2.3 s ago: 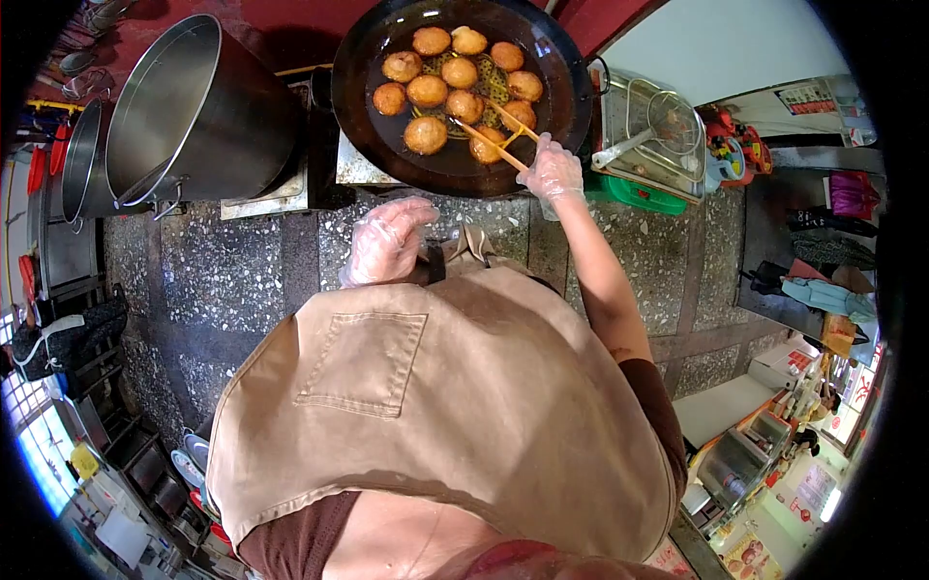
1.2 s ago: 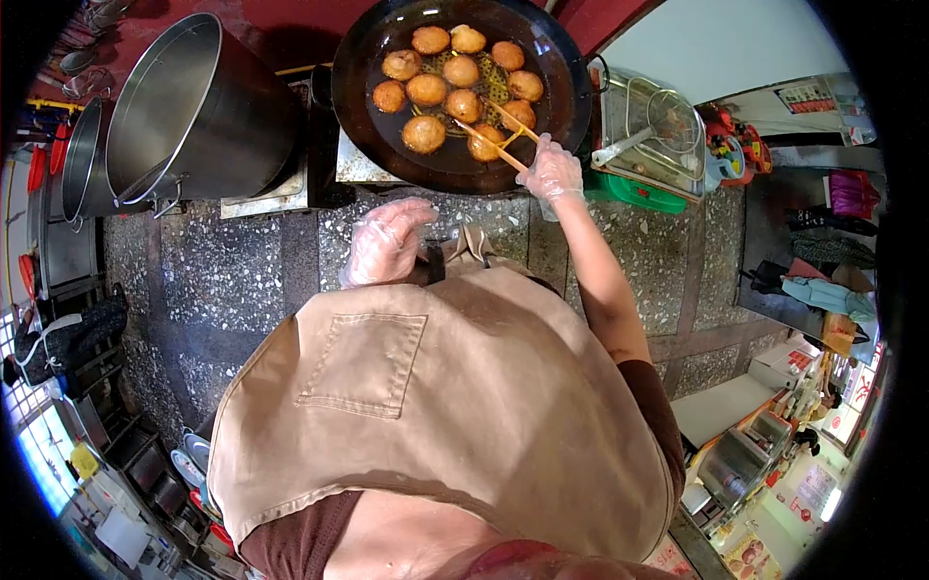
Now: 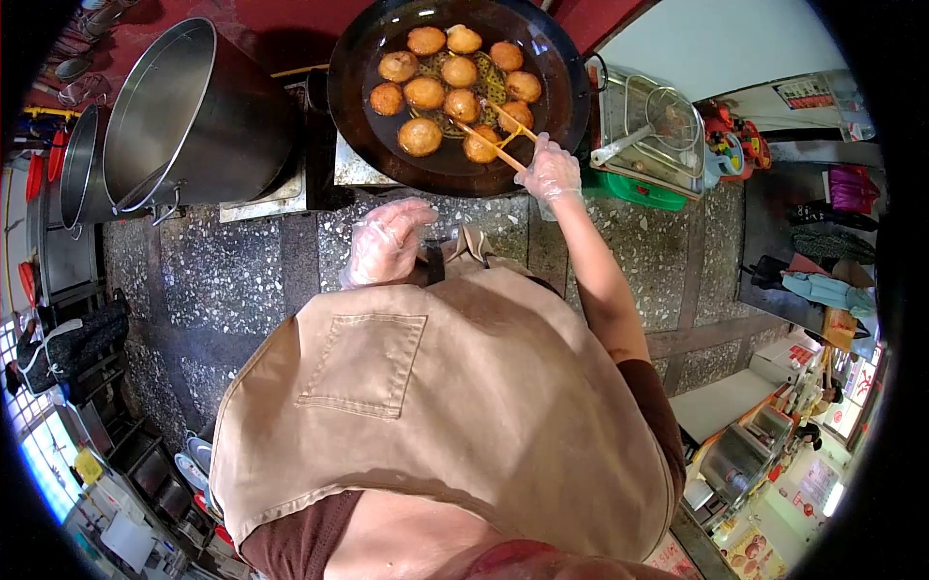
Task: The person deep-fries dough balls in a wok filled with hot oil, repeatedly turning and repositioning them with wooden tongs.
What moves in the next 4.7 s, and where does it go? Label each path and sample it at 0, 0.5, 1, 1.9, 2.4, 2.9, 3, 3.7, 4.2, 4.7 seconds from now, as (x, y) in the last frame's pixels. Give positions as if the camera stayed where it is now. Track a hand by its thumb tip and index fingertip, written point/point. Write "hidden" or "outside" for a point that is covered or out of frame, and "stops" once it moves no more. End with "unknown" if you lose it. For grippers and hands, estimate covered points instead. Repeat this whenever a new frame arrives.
wooden tongs: (507, 139) (505, 138) (506, 137) (532, 123) (542, 129) (529, 137) (522, 144) (518, 151) (536, 151) (538, 132)
golden fried dough ball: (462, 106) (460, 103) (460, 103) (464, 103) (464, 103) (464, 103) (464, 103) (465, 108) (477, 106) (482, 102)
right hand: (522, 177)/(545, 142) (522, 177)/(547, 135) (523, 177)/(547, 135) (534, 171)/(571, 149) (542, 174)/(580, 155) (538, 185)/(570, 157) (538, 187)/(567, 156) (540, 189)/(561, 154) (559, 187)/(576, 159) (561, 175)/(580, 151)

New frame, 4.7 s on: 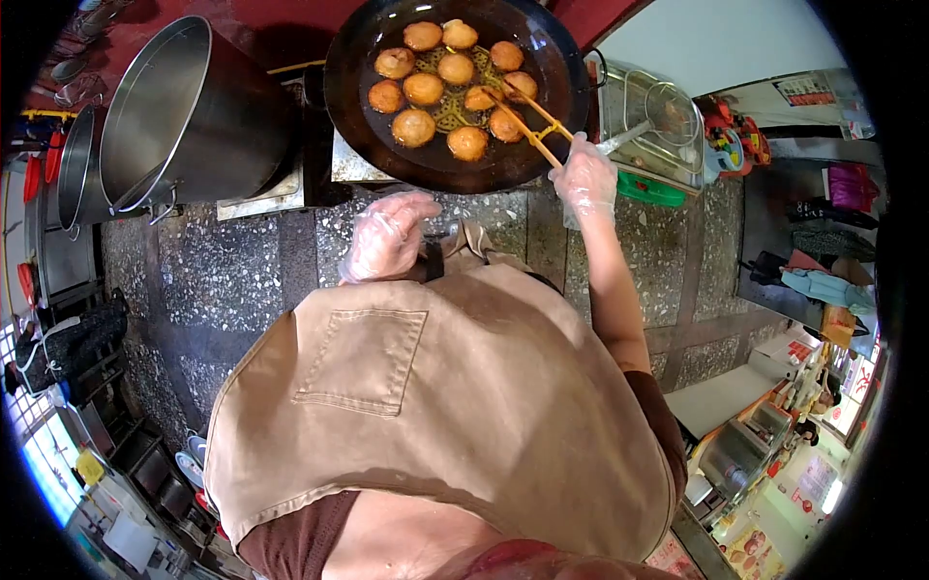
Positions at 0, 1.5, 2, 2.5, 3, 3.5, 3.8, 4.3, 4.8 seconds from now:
wooden tongs: (537, 128) (519, 113) (515, 92) (519, 93) (520, 96) (519, 92) (525, 92) (538, 96) (546, 113)
golden fried dough ball: (480, 97) (471, 56) (471, 56) (471, 56) (474, 68) (467, 87) (461, 97) (460, 104) (460, 105)
left hand: (414, 223)/(433, 210) (408, 221)/(426, 207) (405, 223)/(422, 207) (396, 228)/(417, 208) (402, 229)/(420, 208) (384, 219)/(399, 202) (342, 236)/(346, 228) (331, 298)/(333, 296) (339, 293)/(341, 292)
right hand: (560, 171)/(580, 147) (540, 150)/(562, 116) (542, 112)/(549, 77) (536, 125)/(561, 104) (543, 127)/(564, 115) (552, 109)/(566, 100) (551, 98)/(555, 97) (563, 94)/(572, 105) (571, 105)/(575, 117)

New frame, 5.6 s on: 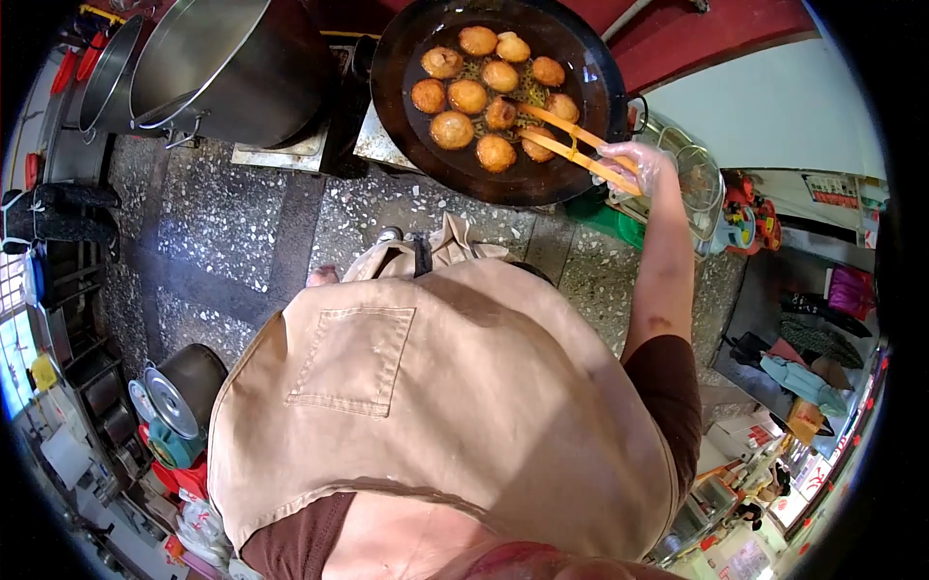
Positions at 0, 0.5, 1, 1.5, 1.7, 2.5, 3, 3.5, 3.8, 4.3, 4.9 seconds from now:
left hand: (330, 269)/(333, 265) (327, 268)/(333, 265) (330, 269)/(335, 267) (330, 268)/(329, 264) (330, 269)/(334, 266) (337, 219)/(339, 216) (373, 180)/(378, 169) (381, 183)/(389, 171) stops

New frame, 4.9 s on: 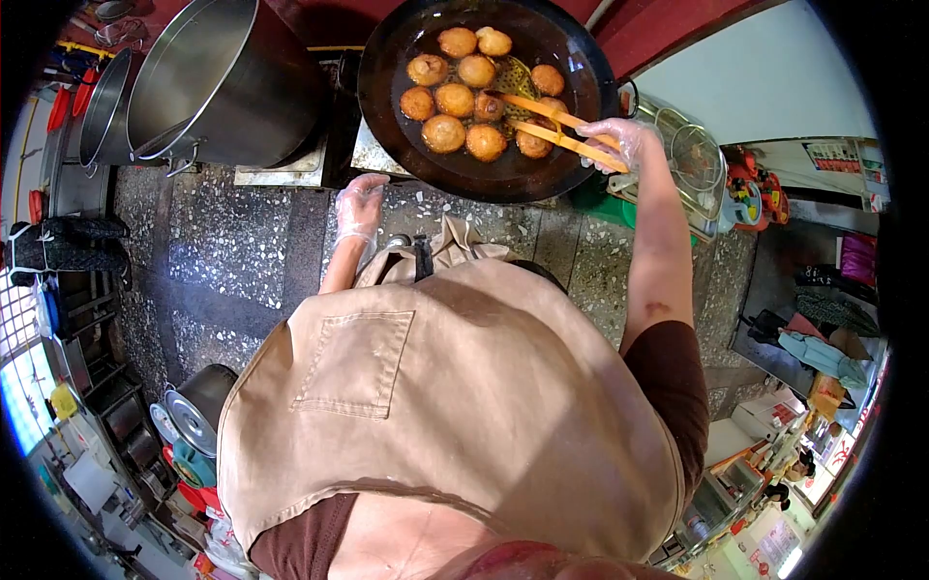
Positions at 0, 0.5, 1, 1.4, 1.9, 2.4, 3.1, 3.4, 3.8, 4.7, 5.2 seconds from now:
wooden tongs: (559, 130) (563, 129) (591, 127) (591, 114) (562, 118) (548, 154) (541, 123) (545, 102) (546, 96) (527, 94) (533, 116)
golden fried dough ball: (488, 107) (489, 101) (493, 98) (493, 98) (493, 98) (493, 98) (502, 73) (509, 59) (520, 54) (496, 64) (512, 78)
left hand: (374, 193)/(381, 179) (373, 196)/(381, 180) (377, 200)/(386, 184) (380, 203)/(388, 188) (382, 203)/(389, 191) (383, 203)/(390, 193) (385, 203)/(391, 191) (387, 207)/(395, 194) (379, 211)/(385, 199) stops
right hand: (577, 127)/(585, 149) (584, 129)/(583, 142) (613, 138)/(607, 144) (614, 138)/(605, 143) (577, 140)/(568, 147) (562, 193)/(593, 156) (552, 155)/(555, 164) (545, 142)/(579, 134) (549, 133)/(583, 116) (533, 130)/(568, 109) (534, 146)/(566, 133)

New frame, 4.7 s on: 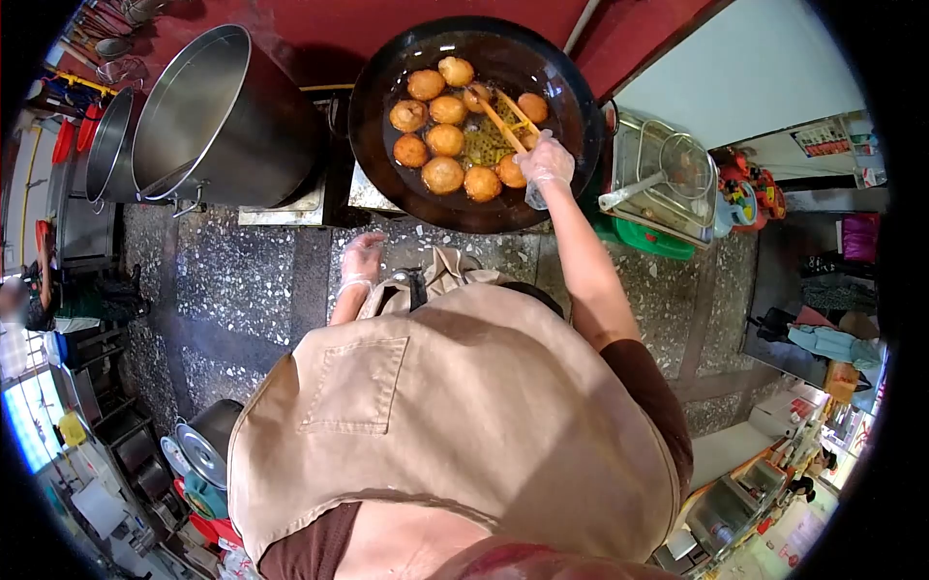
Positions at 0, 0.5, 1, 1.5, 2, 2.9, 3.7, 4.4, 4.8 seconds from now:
wooden tongs: (511, 123) (518, 144) (528, 154) (536, 185) (522, 188) (525, 188) (509, 225) (503, 229) (507, 240)
golden fried dough ball: (478, 97) (493, 110) (495, 118) (482, 120) (499, 104) (526, 95) (440, 197) stops
left hand: (376, 249)/(382, 237) (380, 246)/(385, 235) (386, 245)/(390, 236) (390, 248)/(398, 236) (392, 246)/(398, 237) (380, 245)/(387, 235) (384, 233)/(390, 223) (376, 227)/(383, 219) (377, 223)/(383, 214)
right hand: (519, 158)/(552, 134) (522, 174)/(552, 159) (539, 187)/(567, 162) (550, 206)/(538, 211) (555, 219)/(504, 222) (557, 224)/(498, 216) (542, 260)/(541, 251) (519, 273)/(551, 233) (520, 287)/(552, 262)

